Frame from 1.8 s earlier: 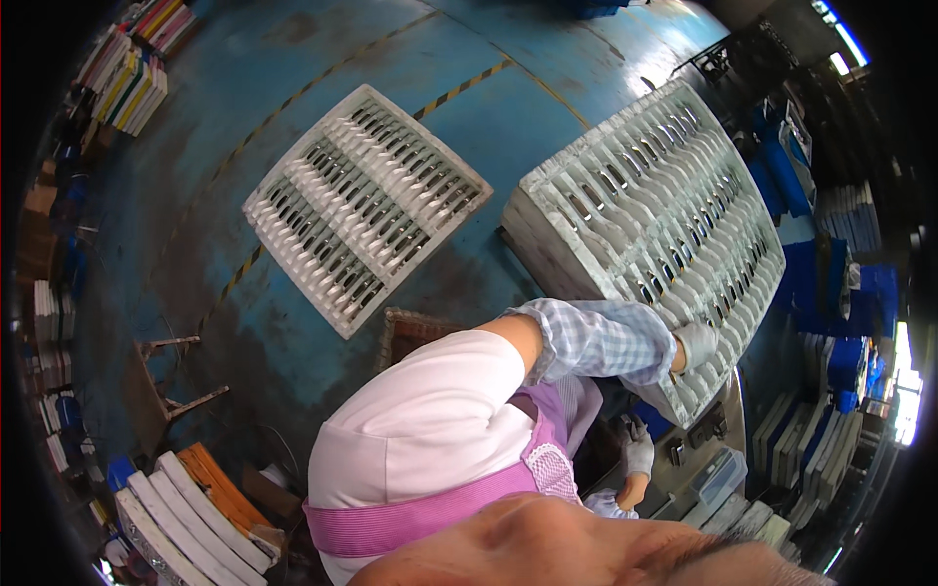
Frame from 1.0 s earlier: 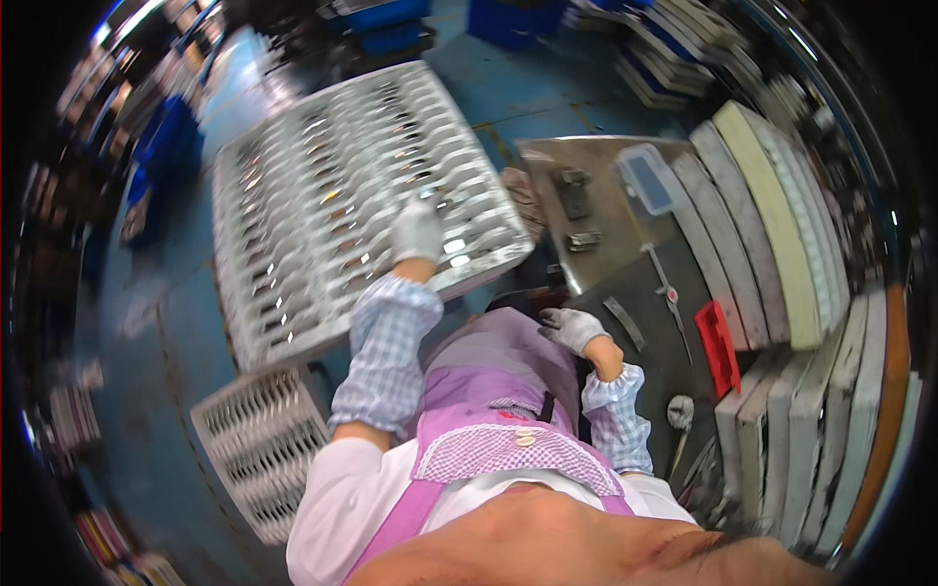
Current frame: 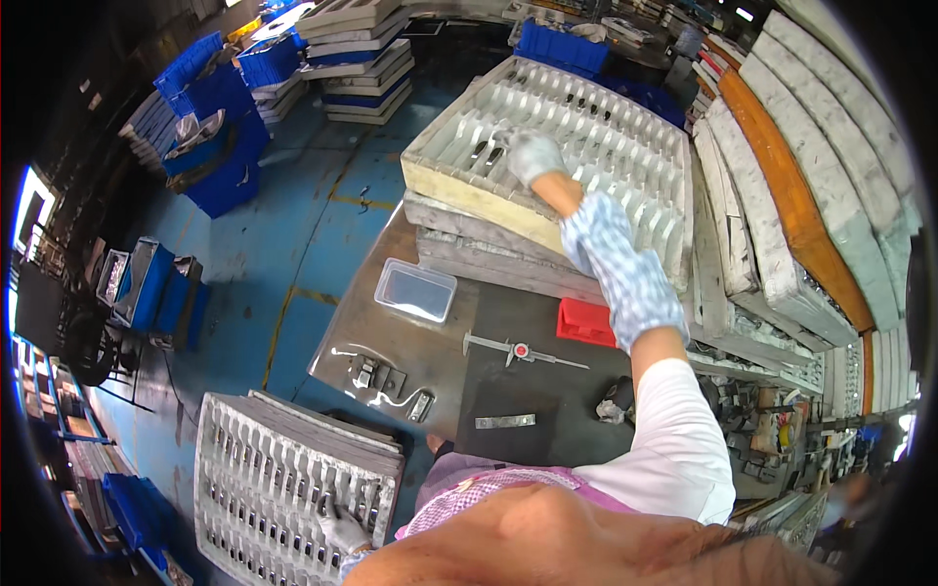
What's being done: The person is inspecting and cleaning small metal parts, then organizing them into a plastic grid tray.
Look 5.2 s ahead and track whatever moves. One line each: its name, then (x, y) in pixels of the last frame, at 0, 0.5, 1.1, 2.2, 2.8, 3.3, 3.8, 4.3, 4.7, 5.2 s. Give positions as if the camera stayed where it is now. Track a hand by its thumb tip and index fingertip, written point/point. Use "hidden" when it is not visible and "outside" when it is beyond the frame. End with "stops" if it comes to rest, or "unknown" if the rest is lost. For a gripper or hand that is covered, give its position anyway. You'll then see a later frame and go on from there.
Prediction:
yellow foam grid tray: (557, 164) (557, 164) (557, 164) (557, 164) (559, 165) (561, 111) (556, 116) (572, 134) (584, 143) (568, 132)
chrome metal handle: (494, 155) (500, 167) (531, 140) (504, 167) (503, 166) hidden hidden hidden (543, 118) (541, 116)
chrome metal handle: (325, 505) (319, 466) (366, 399) (372, 407) (370, 421) (392, 405) (406, 385) (457, 196) (481, 223) (481, 238)
left hand: (335, 506)/(329, 496) (322, 464)/(315, 451) (371, 415)/(373, 399) (380, 421)/(382, 407) (376, 431)/(378, 418) (389, 426)/(393, 411) (409, 384)/(411, 372) (461, 206)/(449, 204) (483, 234)/(472, 227) (473, 222)/(492, 232)
right hand: (508, 157)/(501, 148) (507, 164)/(502, 158) (526, 149)/(519, 157) (502, 136)/(503, 150) (524, 217)/(532, 184) (588, 125)/(597, 97) (583, 125)/(591, 95) (591, 161)/(597, 133) (617, 179)/(615, 144) (619, 157)/(615, 125)

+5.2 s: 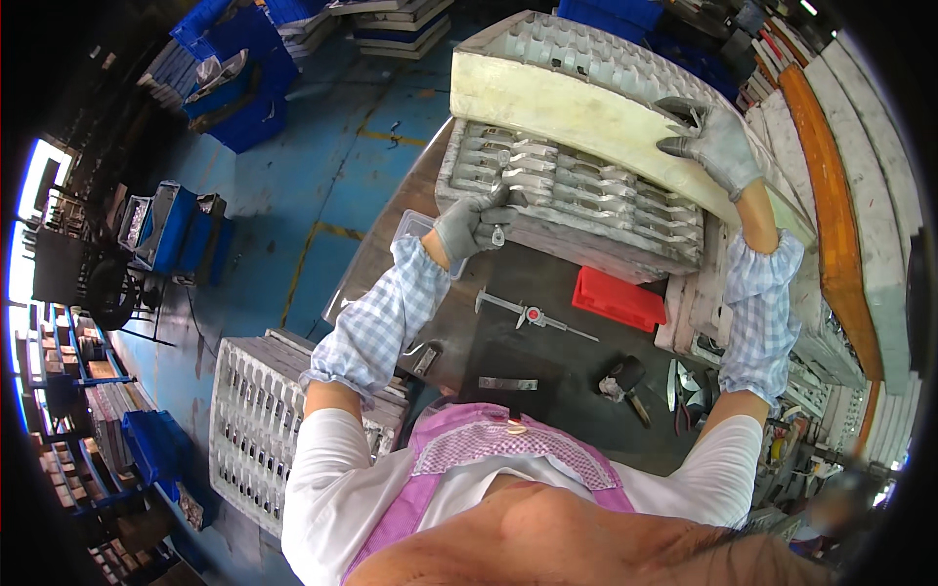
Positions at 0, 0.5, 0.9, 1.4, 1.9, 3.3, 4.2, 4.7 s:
yellow foam grid tray: (608, 103) (609, 107) (610, 110) (602, 117) (601, 84) (604, 140) stops
white foam grid tray: (572, 188) (572, 188) (572, 188) (567, 203) (575, 166) (548, 214) stops
chrome metal handle: (577, 85) (574, 83) (572, 81) (548, 96) hidden (527, 154) hidden hidden
chrome metal handle: (501, 205) (505, 168) (499, 188) (510, 189) hidden hidden hidden hidden
left hand: (494, 187)/(513, 199) (504, 175)/(504, 163) (494, 200)/(493, 183) (481, 212)/(481, 187) (499, 138)/(497, 111) (359, 436)/(350, 432) (381, 446)/(371, 436) (375, 441)/(362, 440)
right hand: (660, 143)/(662, 105) (657, 144)/(660, 106) (644, 157)/(649, 120) (604, 171)/(610, 135) (632, 90)/(628, 59) (500, 293)/(488, 277) (506, 415)/(498, 403) (557, 281)/(555, 261)

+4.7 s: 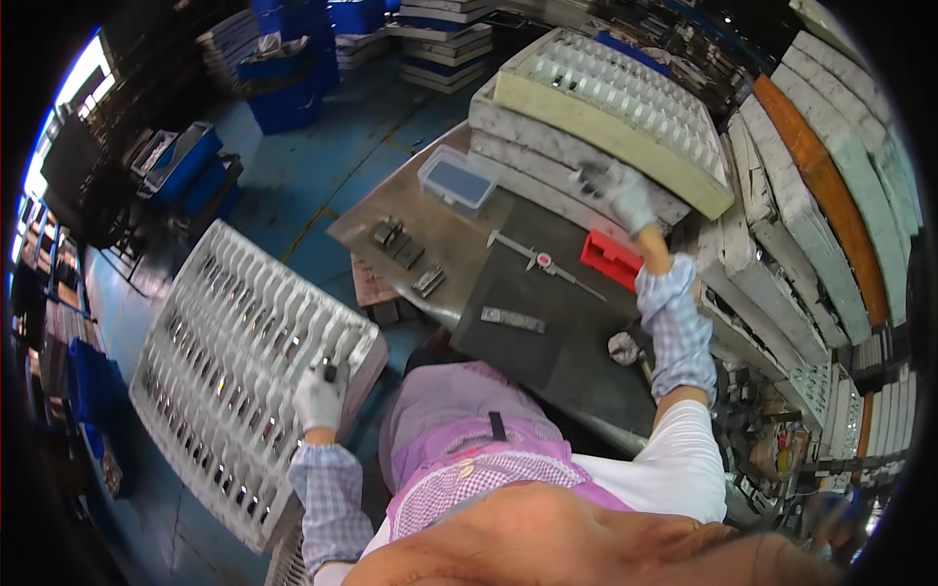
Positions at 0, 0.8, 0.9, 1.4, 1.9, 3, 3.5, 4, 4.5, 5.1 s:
chrome metal handle: (330, 371) (340, 357) (335, 364) (334, 362) (328, 356) (486, 383) (496, 312) (522, 318) (520, 320) (500, 334)
left hand: (343, 371)/(326, 371) (350, 364)/(343, 375) (352, 362)/(345, 374) (364, 358)/(348, 362) (342, 359)/(327, 351) (479, 395)/(476, 381) (474, 338)/(471, 321) (496, 342)/(488, 309) (495, 341)/(485, 308) (504, 351)/(495, 329)
right hand: (580, 179)/(577, 170) (566, 79)/(571, 68) (544, 75)/(546, 59) (319, 338)/(310, 334) (341, 311)/(328, 303) (481, 389)/(479, 377) (510, 321)/(510, 320) (536, 339)/(538, 331) (535, 338)/(537, 331) (505, 349)/(498, 330)

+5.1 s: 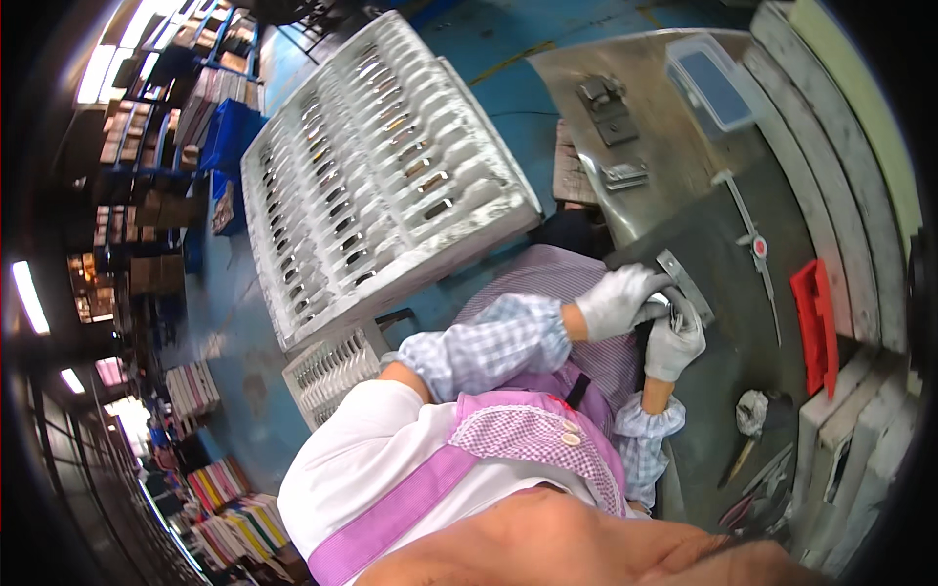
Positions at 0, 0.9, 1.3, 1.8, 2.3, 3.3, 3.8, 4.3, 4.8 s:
chrome metal handle: (663, 300) hidden hidden hidden hidden (451, 223) stops
chrome metal handle: hidden (434, 206) (627, 299) (666, 270) (677, 292) (435, 183) hidden hidden hidden
chrome metal handle: hidden hidden hidden hidden hidden hidden (434, 181) (649, 272) (668, 270)
small white chalk stick: hidden hidden hidden (694, 304) (707, 316) (665, 284) (678, 293) (690, 303) (702, 312)
left hand: (654, 314)/(663, 282) (431, 213)/(424, 201) (610, 304)/(626, 291) (645, 269)/(662, 249) (655, 297)/(669, 253) (428, 199)/(434, 187) (432, 188)/(431, 177) (620, 275)/(629, 254) (640, 265)/(651, 243)
right hand: (656, 310)/(664, 285) (612, 300)/(612, 278) (637, 303)/(642, 285) (680, 290)/(681, 284) (690, 326)/(700, 317) (666, 296)/(672, 279) (639, 301)/(636, 281) (661, 299)/(664, 283) (683, 294)/(683, 293)

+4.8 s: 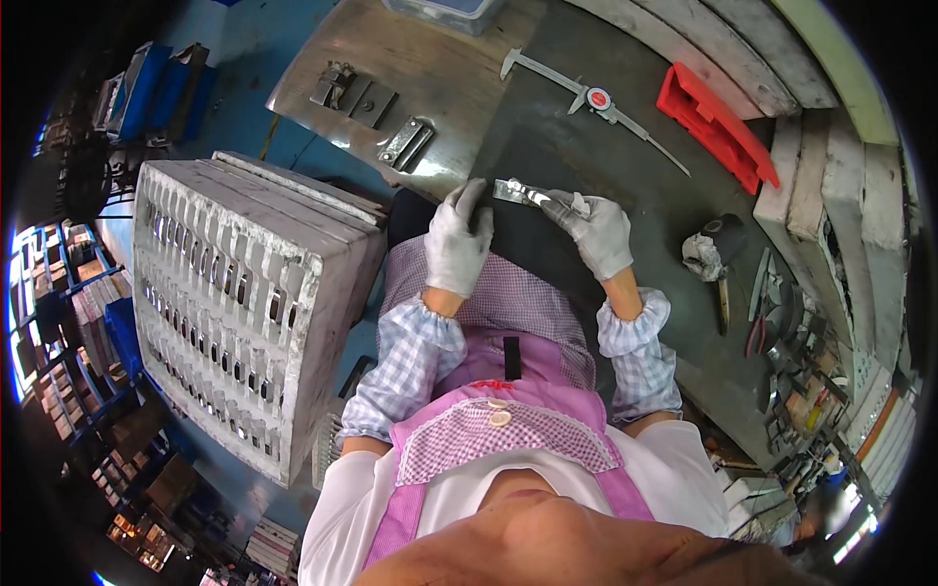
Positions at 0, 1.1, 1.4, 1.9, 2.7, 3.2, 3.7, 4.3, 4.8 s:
chrome metal handle: (516, 192) (550, 201) (474, 260) (261, 272) hidden hidden hidden hidden (242, 306)
chrome metal handle: hidden hidden hidden hidden (463, 268) (514, 191) (548, 200) (521, 241) (238, 280)
small white chalk stick: (580, 204) (609, 183) (538, 239) (493, 211) (543, 204) (572, 201) (595, 200) hidden hidden
left hand: (485, 209)/(479, 181) (522, 217)/(512, 176) (448, 278)/(439, 240) (254, 290)/(251, 275) (438, 269)/(434, 246) (485, 211)/(481, 184) (517, 216)/(502, 173) (513, 253)/(508, 213) (242, 282)/(234, 262)
right hand: (546, 204)/(550, 199) (578, 215)/(582, 192) (520, 242)/(509, 214) (499, 221)/(492, 201) (489, 263)/(482, 234) (545, 198)/(543, 189) (581, 218)/(585, 203) (532, 232)/(518, 217) (487, 243)/(475, 226)

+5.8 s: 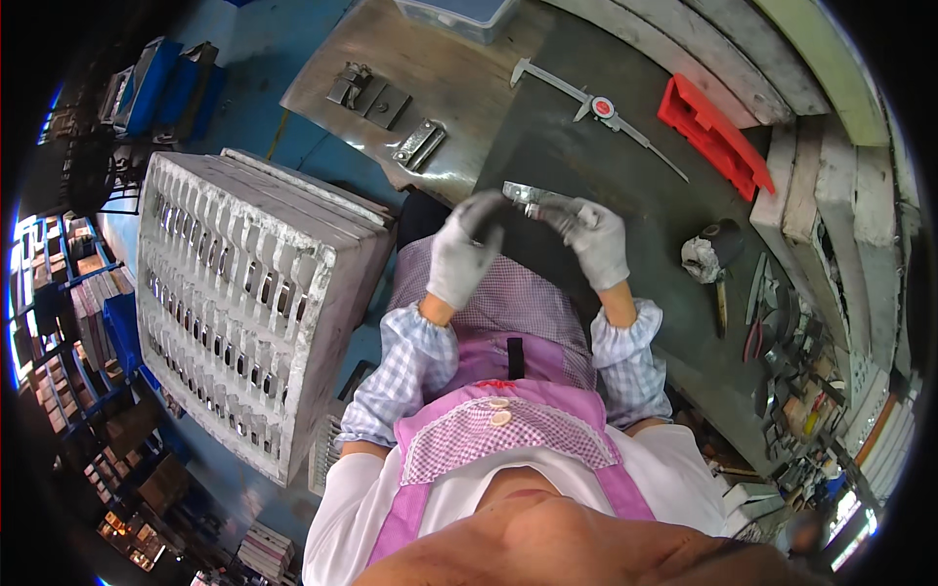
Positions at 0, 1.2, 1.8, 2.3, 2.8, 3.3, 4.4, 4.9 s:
chrome metal handle: (528, 207) (549, 201) (478, 240) (236, 249) hidden hidden hidden hidden
chrome metal handle: hidden hidden hidden hidden (231, 246) (482, 250) (547, 202) (409, 248)
small white chalk stick: (586, 214) (595, 201) hidden hidden hidden hidden (594, 197) (495, 201)
left hand: (495, 231)/(496, 205) (525, 222)/(513, 178) (451, 262)/(448, 227) (239, 252)/(242, 237) (235, 259)/(229, 247) (469, 253)/(469, 235) (522, 222)/(513, 178) (392, 275)/(383, 245)
right hand: (538, 220)/(538, 210) (582, 220)/(587, 205) (514, 235)/(502, 210) (496, 239)/(485, 220) (501, 247)/(488, 231) (503, 248)/(493, 228) (584, 227)/(593, 203) (518, 238)/(504, 214)

